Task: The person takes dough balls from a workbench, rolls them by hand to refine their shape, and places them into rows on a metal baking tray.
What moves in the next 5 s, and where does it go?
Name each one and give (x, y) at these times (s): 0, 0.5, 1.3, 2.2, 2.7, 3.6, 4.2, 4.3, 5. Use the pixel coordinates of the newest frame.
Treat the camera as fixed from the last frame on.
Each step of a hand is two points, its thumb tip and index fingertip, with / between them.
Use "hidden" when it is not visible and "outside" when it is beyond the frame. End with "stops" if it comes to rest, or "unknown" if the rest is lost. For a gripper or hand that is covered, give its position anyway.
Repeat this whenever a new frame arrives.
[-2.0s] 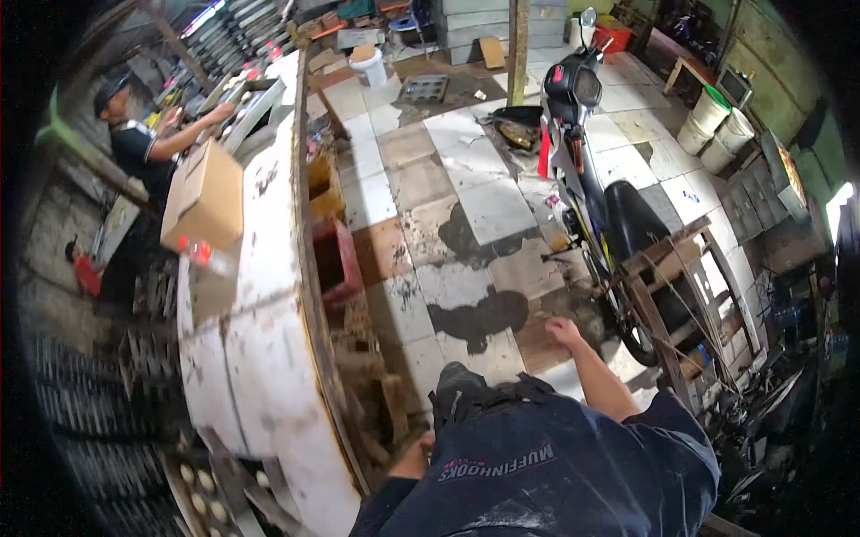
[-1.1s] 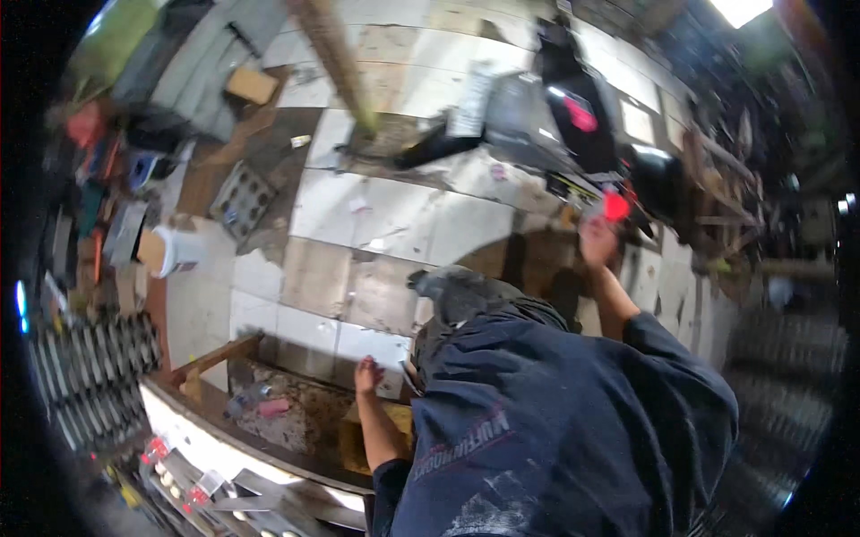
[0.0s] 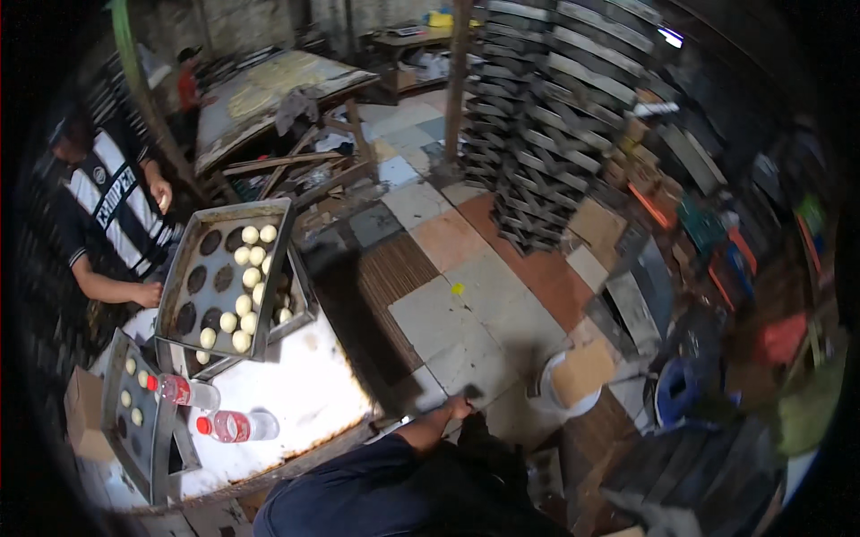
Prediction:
square metal baking tray: hidden hidden hidden hidden hidden outside outside outside (375, 30)
left hand: (478, 404)/(474, 404) (427, 342)/(427, 349) (403, 198)/(408, 201) (380, 153)/(383, 158) (404, 123)/(408, 132) (467, 22)/(475, 22) (441, 44)/(450, 41) (435, 41)/(444, 39) (425, 35)/(418, 47)
right hand: (561, 451)/(560, 452) (538, 238)/(537, 241) (469, 134)/(469, 139) (391, 104)/(392, 108) (315, 68)/(312, 69) (454, 17)/(456, 7) outside outside (370, 33)/(366, 26)

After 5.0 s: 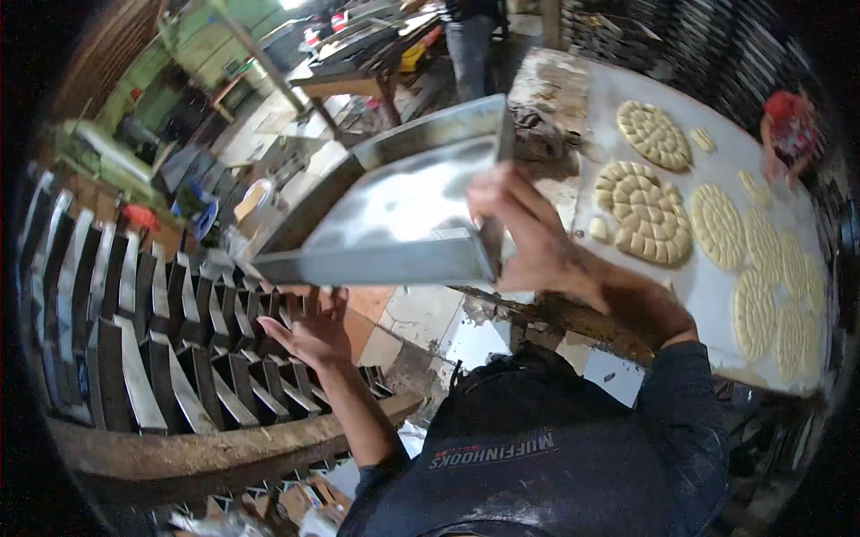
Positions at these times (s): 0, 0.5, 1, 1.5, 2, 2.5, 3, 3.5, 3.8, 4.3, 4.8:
square metal baking tray: (390, 201) (476, 259) (481, 231) (499, 224) stops
small dough scrap: (667, 288) (667, 288) (667, 288) (657, 299) (701, 274) stops
dough ball: (598, 228) (598, 228) (598, 228) (599, 230) (602, 246) (640, 336) (634, 319) (646, 328) (662, 316) (663, 325) (520, 310)
dough ball: hidden hidden hidden hidden hidden (647, 331) (703, 334) (695, 343) (686, 328) (695, 327) (554, 283)
left hand: (264, 315)/(292, 279) (432, 320)/(428, 316) (418, 289)/(399, 290) (595, 244)/(601, 216) (607, 250)/(592, 253) (640, 338)/(638, 333) (642, 323)/(644, 309) (651, 329)/(656, 319) (667, 320)/(671, 312) (671, 331)/(679, 319) (523, 314)/(504, 275)
right hand: (464, 248)/(475, 214) (549, 339)/(552, 338) (564, 318)/(559, 305) (659, 297)/(660, 287) (680, 298)/(686, 288) (655, 325)/(638, 320) (702, 327)/(706, 325) (691, 339)/(694, 330) (683, 327)/(685, 318) (692, 319)/(693, 316) (562, 289)/(558, 269)

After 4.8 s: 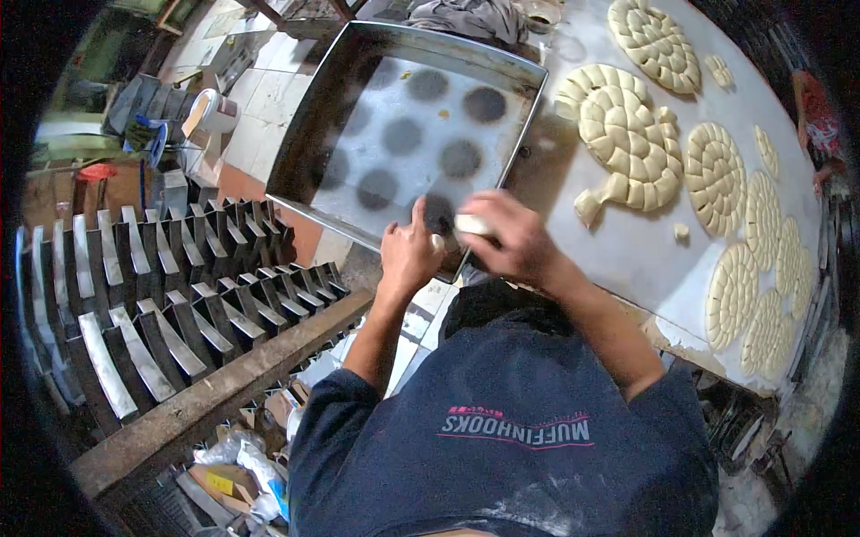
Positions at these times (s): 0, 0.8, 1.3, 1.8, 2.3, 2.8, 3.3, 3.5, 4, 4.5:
dough ball: (470, 224) (448, 211) stops
dough ball: (587, 207) (593, 181) (545, 251) (557, 250) (558, 259) (547, 239) (551, 260) (451, 211) (401, 231) (401, 234)
dough ball: hidden hidden (609, 271) (661, 304) (635, 297) (668, 291) (684, 292) (627, 256) (411, 202) (411, 202)
left hand: (441, 247)/(418, 198) (601, 177)/(591, 174) (556, 262)/(548, 246) (564, 252)/(570, 241) (566, 264)/(572, 253) (559, 231)/(560, 230) (562, 266)/(571, 243) (465, 226)/(450, 201) (413, 231)/(383, 190) (635, 189)/(610, 177)
right hand: (477, 236)/(475, 210) (647, 268)/(650, 268) (609, 274)/(612, 262) (659, 292)/(665, 289) (633, 291)/(640, 285) (667, 282)/(672, 279) (678, 279)/(676, 278) (633, 249)/(626, 245) (507, 250)/(511, 243) (662, 278)/(664, 288)

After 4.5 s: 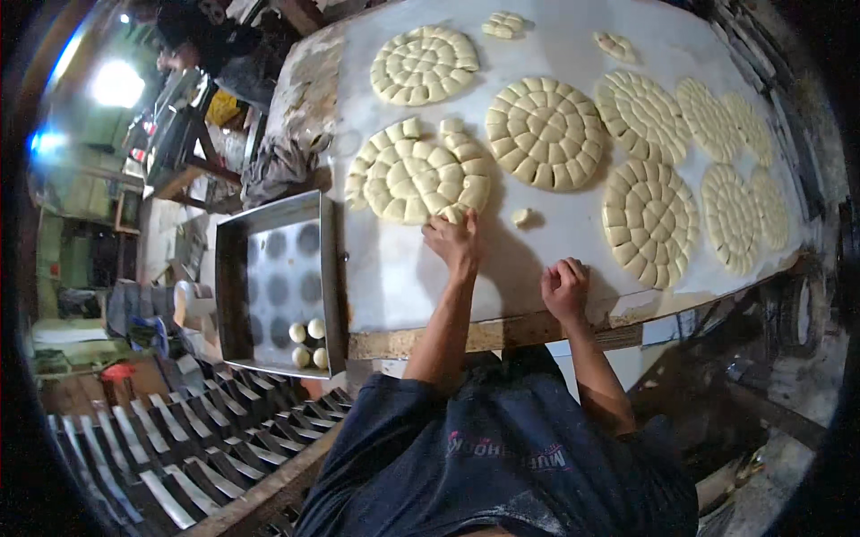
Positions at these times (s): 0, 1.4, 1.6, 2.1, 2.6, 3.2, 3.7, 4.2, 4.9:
dough ball: (453, 215) (459, 258) (432, 310) (404, 295) (388, 321) (296, 307) stops
dough ball: hidden (537, 262) (573, 287) (572, 246) (576, 260) (315, 300) stops
dough ball: hidden hidden hidden hidden hidden hidden (361, 177) (383, 274) (420, 301)
left hand: (467, 211)/(441, 218) (468, 256)/(458, 252) (448, 307)/(447, 294) (430, 284)/(428, 280) (402, 320)/(394, 299) (307, 315)/(284, 300) (361, 176)/(343, 184) (372, 268)/(375, 268) (431, 300)/(428, 291)
right hand: (549, 268)/(558, 275) (530, 265)/(536, 260) (556, 283)/(557, 276) (561, 241)/(564, 238) (563, 249)/(564, 249) (364, 313)/(359, 301) (547, 268)/(551, 266) (534, 260)/(536, 257) (565, 270)/(569, 269)

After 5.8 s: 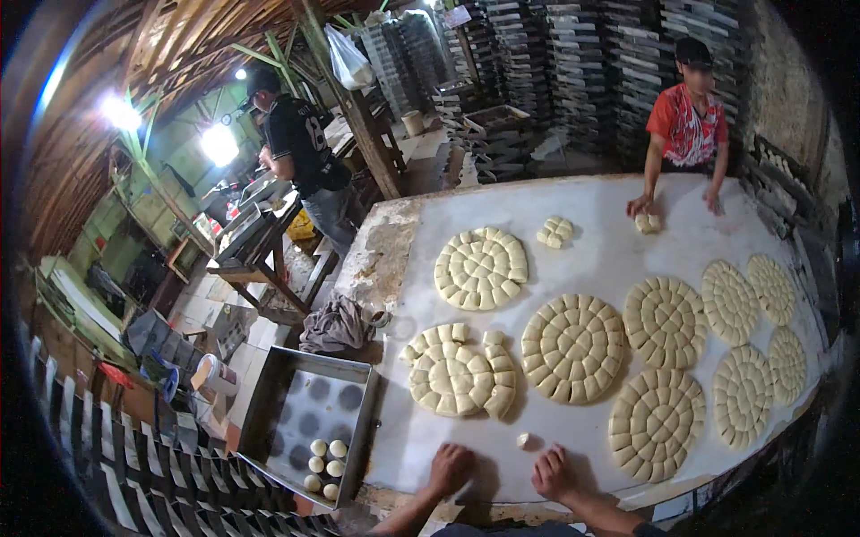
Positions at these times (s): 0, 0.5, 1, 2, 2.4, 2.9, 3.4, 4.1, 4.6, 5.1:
dough ball: (456, 462) (456, 451) (333, 427) (324, 429) stops
dough ball: (547, 470) (555, 455) (360, 440) (340, 432) stops
dough ball: hidden hidden hidden (429, 381) (386, 452) (415, 477) (442, 435) (444, 481) (445, 479) (337, 406)
dough ball: hidden hidden hidden hidden (412, 452) (494, 474) (565, 445) (564, 475) (568, 461) (354, 412)
left hand: (463, 459)/(462, 453) (461, 454)/(462, 440) (334, 430)/(329, 415) (427, 369)/(407, 378) (393, 449)/(382, 444) (421, 474)/(415, 467) (465, 442)/(454, 432) (462, 477)/(463, 473) (457, 484)/(456, 465) (345, 415)/(338, 395)
right hand: (537, 470)/(541, 464) (555, 450)/(555, 445) (353, 448)/(349, 431) (540, 456)/(544, 455) (526, 454)/(530, 456) (486, 479)/(502, 467) (554, 446)/(561, 446) (553, 469)/(554, 465) (558, 459)/(560, 456) (348, 421)/(345, 408)

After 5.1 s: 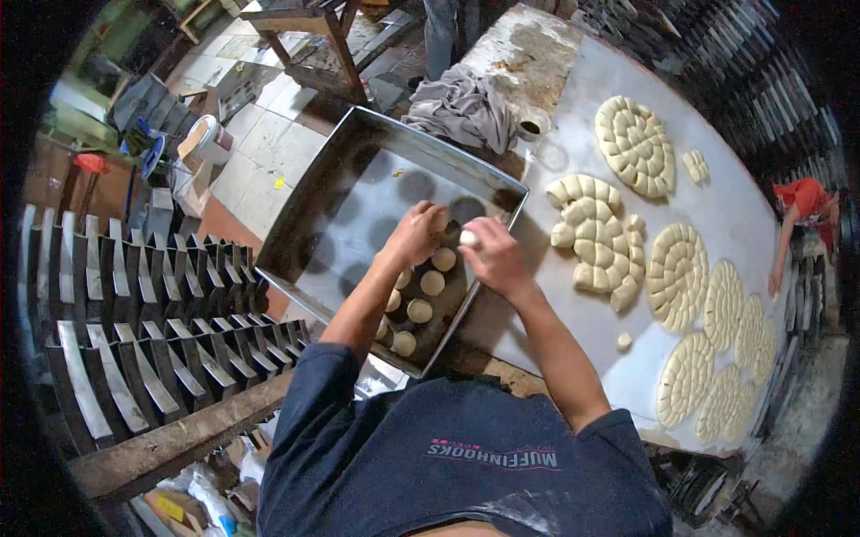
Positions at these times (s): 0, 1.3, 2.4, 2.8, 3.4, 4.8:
dough ball: hidden (497, 307) (558, 343) (567, 309) (564, 340) hidden
dough ball: hidden (514, 315) (595, 373) (615, 355) (623, 373) hidden
left hand: (443, 234)/(443, 204) (512, 317)/(504, 303) (572, 345)/(568, 338) (574, 312)/(576, 307) (571, 342)/(580, 328) (553, 191)/(542, 186)
right hand: (472, 253)/(478, 234) (609, 358)/(607, 360) (591, 368)/(596, 364) (612, 350)/(615, 349) (620, 362)/(623, 358) (623, 377)/(627, 377)

